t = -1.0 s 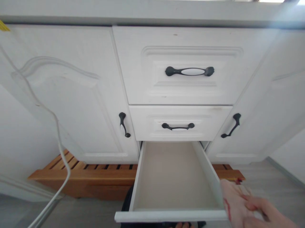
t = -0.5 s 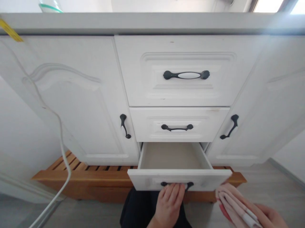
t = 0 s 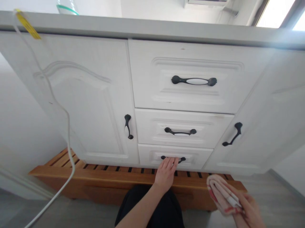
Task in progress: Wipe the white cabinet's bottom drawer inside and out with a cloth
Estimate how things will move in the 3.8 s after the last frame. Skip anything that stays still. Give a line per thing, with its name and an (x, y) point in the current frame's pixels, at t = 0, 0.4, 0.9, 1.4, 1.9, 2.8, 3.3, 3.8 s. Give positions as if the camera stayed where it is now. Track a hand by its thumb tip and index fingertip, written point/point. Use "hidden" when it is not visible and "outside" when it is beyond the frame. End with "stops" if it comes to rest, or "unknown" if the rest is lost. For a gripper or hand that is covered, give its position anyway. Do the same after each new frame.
pink cloth: hidden (202, 154) (138, 150) (167, 157) (199, 165) (141, 152) (156, 170) (194, 174)
left hand: (173, 169)/(178, 158) (157, 200)/(157, 188) (154, 204)/(154, 192) stops

